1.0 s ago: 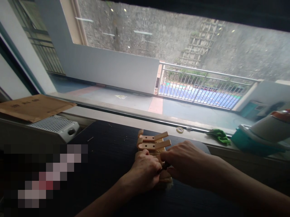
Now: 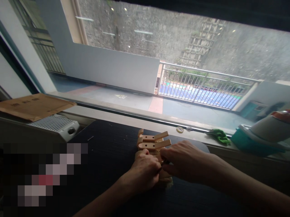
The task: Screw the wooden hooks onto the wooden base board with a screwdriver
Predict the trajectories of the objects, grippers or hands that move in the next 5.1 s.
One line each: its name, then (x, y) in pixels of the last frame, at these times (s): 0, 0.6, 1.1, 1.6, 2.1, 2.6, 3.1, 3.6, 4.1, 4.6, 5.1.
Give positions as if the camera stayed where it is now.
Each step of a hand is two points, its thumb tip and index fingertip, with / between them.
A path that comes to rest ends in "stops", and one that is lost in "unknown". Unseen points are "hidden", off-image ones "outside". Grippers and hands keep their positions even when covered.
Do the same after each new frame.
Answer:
black-handled screwdriver: (165, 163) (163, 167) (163, 166) (164, 165) (168, 164) (164, 165) (163, 167) (163, 166) (164, 166) (164, 166) (186, 171)
left hand: (158, 172)/(158, 176) (159, 174)/(156, 178) (159, 173)/(158, 177) (161, 173)/(157, 177) (161, 173)/(158, 177) (158, 172)/(158, 176) (159, 173)/(158, 176) (160, 171)/(159, 175) (159, 172)/(157, 176) (159, 173)/(158, 177) (160, 180)/(161, 174)
right hand: (166, 166)/(169, 168) (166, 168)/(170, 174) (166, 168)/(165, 171) (170, 167)/(168, 173) (172, 166)/(173, 167) (167, 162)/(171, 164) (167, 164)/(171, 168) (162, 163)/(164, 165) (165, 162)/(171, 166) (168, 159)/(176, 168) (196, 177)/(186, 171)

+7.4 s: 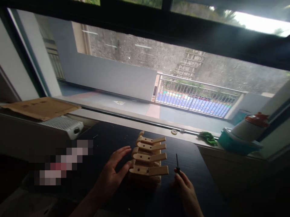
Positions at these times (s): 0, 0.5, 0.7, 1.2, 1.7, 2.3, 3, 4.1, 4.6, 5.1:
black-handled screwdriver: (178, 170) (177, 171) (176, 171) (183, 166) (159, 162) (156, 161) (156, 162) (153, 161) (151, 160) (152, 159)
left hand: (131, 163)/(132, 151) (149, 174)/(150, 174) (149, 173)/(150, 175) (145, 169)/(153, 162) (149, 171)/(151, 170) (150, 170)/(150, 173) stops
right hand: (176, 172)/(174, 169) (177, 174)/(175, 171) (177, 174)/(175, 171) (187, 175)/(184, 165) (161, 159)/(162, 160) (157, 159)/(159, 161) (158, 159)/(158, 161) (155, 158)/(156, 159) (155, 160)/(155, 163) (155, 160)/(154, 161)

